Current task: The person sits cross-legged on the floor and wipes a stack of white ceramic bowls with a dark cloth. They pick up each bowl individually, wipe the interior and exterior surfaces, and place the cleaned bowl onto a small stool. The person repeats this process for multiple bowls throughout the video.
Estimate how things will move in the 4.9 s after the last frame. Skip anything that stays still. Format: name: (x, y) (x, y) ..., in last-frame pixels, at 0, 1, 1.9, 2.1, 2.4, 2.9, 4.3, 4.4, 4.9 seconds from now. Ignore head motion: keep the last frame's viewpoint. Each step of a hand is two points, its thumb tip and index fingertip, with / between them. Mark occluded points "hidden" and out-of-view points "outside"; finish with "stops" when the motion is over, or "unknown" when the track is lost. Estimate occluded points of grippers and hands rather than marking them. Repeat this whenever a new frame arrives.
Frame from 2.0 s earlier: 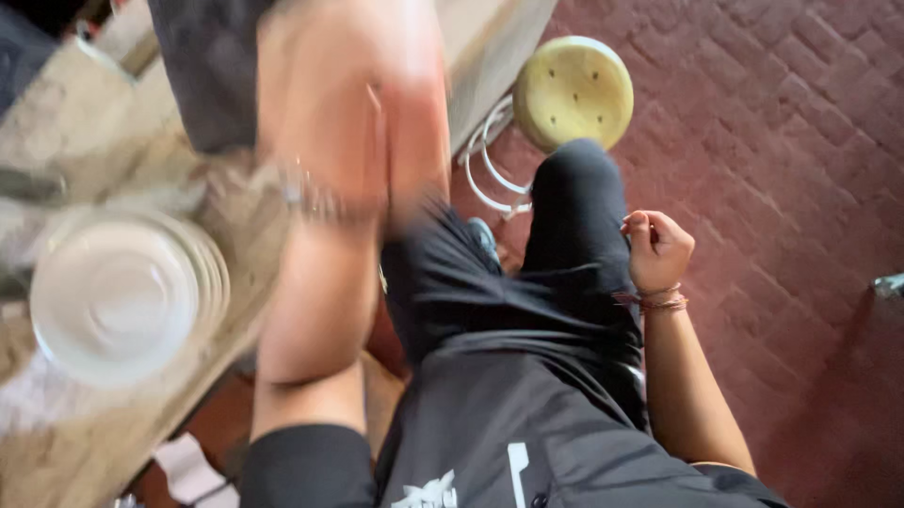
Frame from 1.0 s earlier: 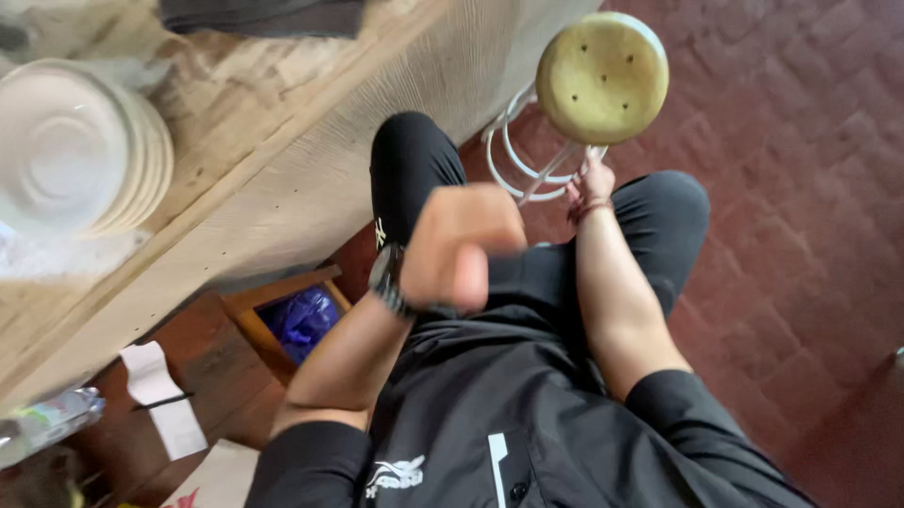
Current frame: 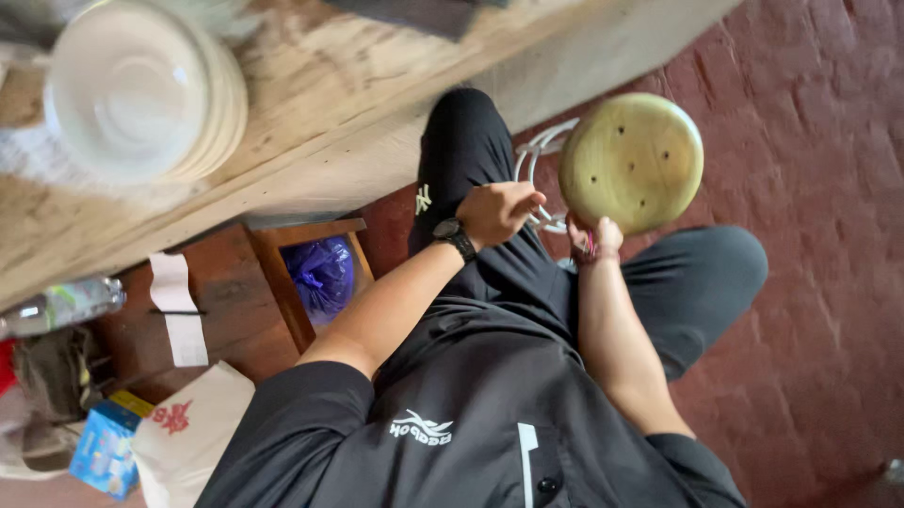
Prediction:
stool with round yellow-green wooden seat: (631, 164) (590, 141) stops
dark gray cloth: (417, 14) outside (577, 178) (568, 187) (570, 185) (578, 190) (602, 170) (567, 179) (563, 193)
shallow white ceramic bowl: (127, 93) (127, 93) (78, 114) (85, 87) outside outside (558, 178) (535, 178) (535, 193)
stack of shallow white ceramic bowls: (150, 96) (150, 96) (111, 125) (116, 104) (240, 22) outside outside stops
left hand: (541, 198)/(524, 204) (454, 40)/(450, 43) (46, 134)/(37, 110) (65, 115)/(34, 83) (170, 23)/(154, 8) outside (540, 166)/(540, 156) (536, 164)/(539, 158) (528, 167)/(532, 169)
right hand: (611, 199)/(601, 186) (584, 173)/(596, 156) (589, 200)/(591, 171) (585, 199)/(588, 172) (586, 199)/(588, 178) (587, 203)/(589, 183) (580, 211)/(584, 196) (552, 226)/(557, 214) (534, 233)/(528, 199)

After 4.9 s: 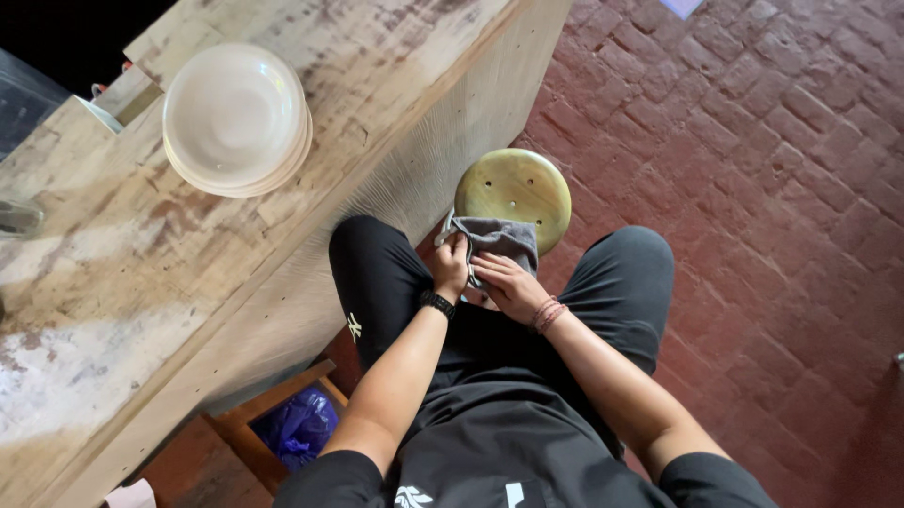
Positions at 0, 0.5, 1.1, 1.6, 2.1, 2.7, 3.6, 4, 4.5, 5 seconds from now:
shallow white ceramic bowl: (476, 254) (469, 259) (471, 227) (477, 267) (482, 270) (484, 271) (486, 272) (486, 259) stops
right hand: (489, 288)/(471, 261) (491, 281)/(476, 260) (488, 293)/(470, 272) (492, 284)/(485, 243) (497, 270)/(499, 231) (500, 272)/(489, 242) (497, 267)/(493, 233) (500, 259)/(492, 232) (501, 272)/(482, 245) (503, 261)/(490, 243)

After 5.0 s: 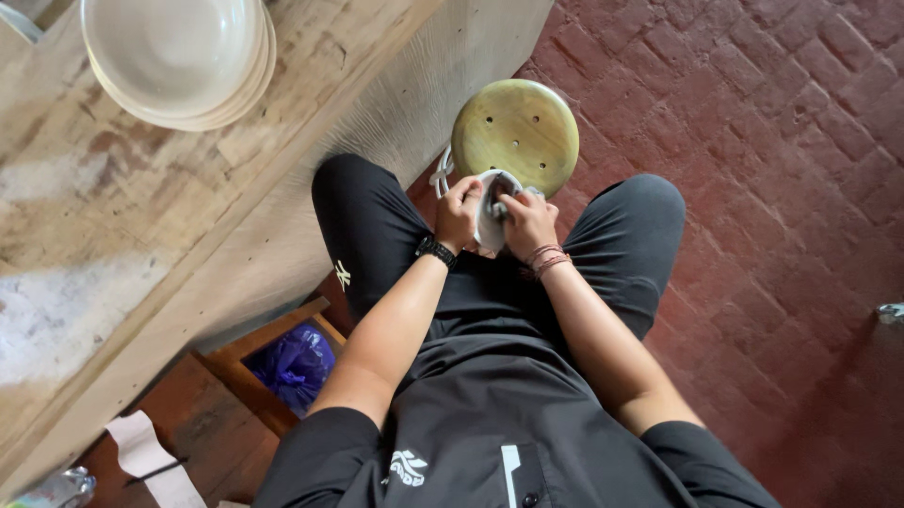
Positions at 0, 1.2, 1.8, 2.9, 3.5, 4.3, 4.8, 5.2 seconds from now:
dark gray cloth: (504, 200) (507, 199) (506, 202) (497, 206) (502, 195) (541, 185) (525, 186) (533, 202)
shallow white ceramic bowl: (490, 212) (485, 190) (490, 186) (480, 190) (484, 214) (497, 205) (495, 215) (491, 212)
left hand: (477, 184)/(483, 183) (461, 174)/(466, 167) (473, 179)/(475, 174) (460, 176)/(463, 171) (474, 188)/(477, 182) (461, 181)/(470, 176) (468, 179)/(477, 185) (467, 174)/(480, 185)
right hand: (506, 219)/(493, 199) (503, 226)/(492, 205) (496, 242)/(477, 219) (484, 244)/(465, 215) (505, 222)/(496, 194) (544, 192)/(536, 180) (521, 196)/(514, 188) (512, 197)/(518, 205)

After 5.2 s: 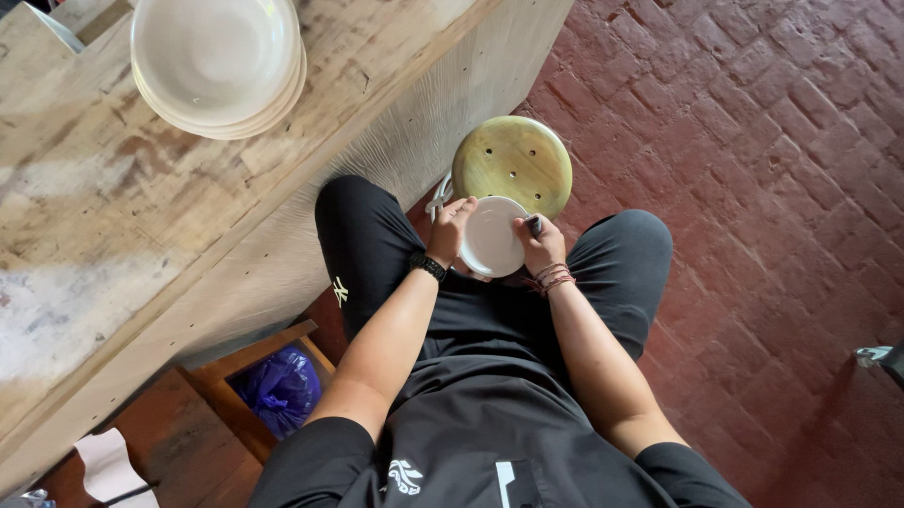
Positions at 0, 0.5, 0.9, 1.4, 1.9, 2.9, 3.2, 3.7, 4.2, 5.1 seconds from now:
dark gray cloth: (534, 227) (533, 223) (535, 225) (525, 227) (527, 229) (523, 259) (524, 232) (518, 262) (515, 234) (501, 207)
shallow white ceramic bowl: (494, 236) (495, 238) (498, 244) (493, 243) (492, 243) (494, 236) (492, 244) (489, 241) (483, 228) (502, 261)
left hand: (472, 199)/(484, 210) (475, 204)/(487, 214) (480, 209)/(492, 213) (483, 212)/(489, 216) (472, 202)/(483, 223) (476, 205)/(480, 218) (480, 215)/(482, 225) (471, 211)/(474, 226) (456, 205)/(458, 204) (491, 223)/(490, 221)
right hand: (515, 222)/(520, 230) (514, 223)/(526, 218) (514, 222)/(519, 223) (507, 223)/(520, 222) (509, 223)/(521, 230) (532, 215)/(520, 222) (509, 230)/(516, 230) (520, 225)/(513, 228) (506, 234)/(506, 230) (539, 212)/(518, 217)

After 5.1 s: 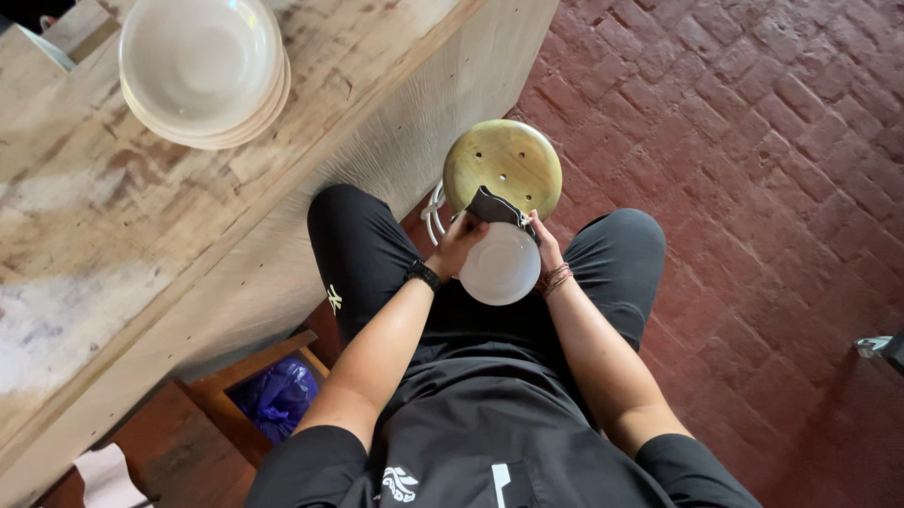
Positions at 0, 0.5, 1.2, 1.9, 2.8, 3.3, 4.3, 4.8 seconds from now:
dark gray cloth: (497, 209) (490, 214) (516, 231) (466, 209) (495, 267) (506, 263) (503, 258) (504, 250)
shallow white ceramic bowl: (499, 262) (486, 263) (478, 225) (489, 242) (476, 223) (487, 223) (519, 213) (508, 176)
left hand: (487, 224)/(486, 222) (490, 222)/(485, 209) (456, 200)/(456, 212) (482, 212)/(470, 199) (451, 200)/(450, 206) (461, 205)/(456, 210) (491, 258)/(498, 229) (494, 253)/(491, 219)
right hand: (535, 213)/(514, 218) (515, 222)/(506, 218) (531, 211)/(515, 201) (529, 216)/(489, 220) (525, 216)/(484, 227) (514, 223)/(506, 222) (524, 214)/(515, 218) (512, 217)/(512, 218)

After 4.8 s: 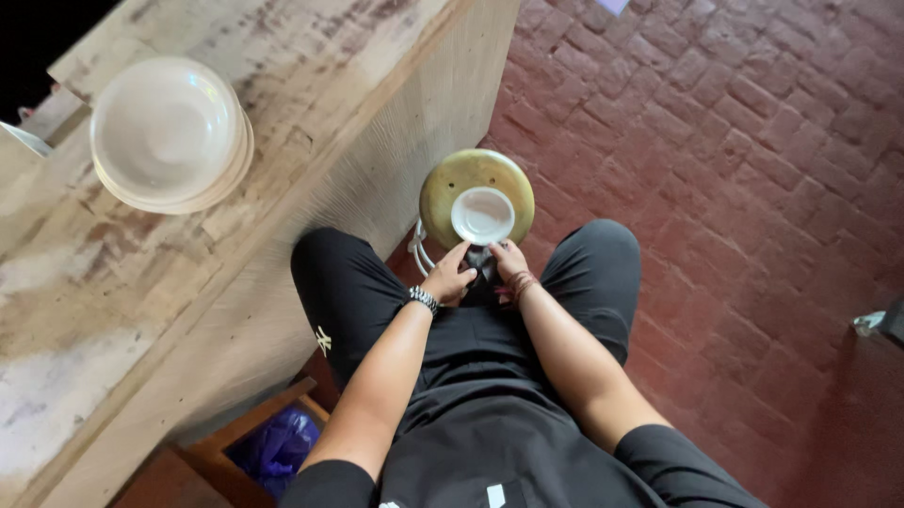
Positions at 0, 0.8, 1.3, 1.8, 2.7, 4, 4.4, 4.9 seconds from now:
dark gray cloth: (482, 270) (485, 252) (475, 251) (466, 261) (466, 265) (501, 268) (506, 241) (481, 250)
shallow white ceramic bowl: (167, 131) (167, 131) (167, 131) (167, 131) (329, 145) (456, 235) (466, 275) (464, 274)
left hand: (472, 273)/(466, 241) (475, 247)/(474, 233) (419, 232)/(419, 228) (213, 159)/(169, 129) (331, 221)/(330, 209) (416, 226)/(428, 220) (455, 236)/(462, 233) (450, 237)/(455, 230)
right hand: (486, 236)/(485, 237) (487, 221)/(489, 222) (483, 223)/(486, 218) (465, 237)/(467, 236) (478, 236)/(470, 237) (521, 225)/(512, 232) (476, 260)/(473, 239) (473, 272)/(467, 233)

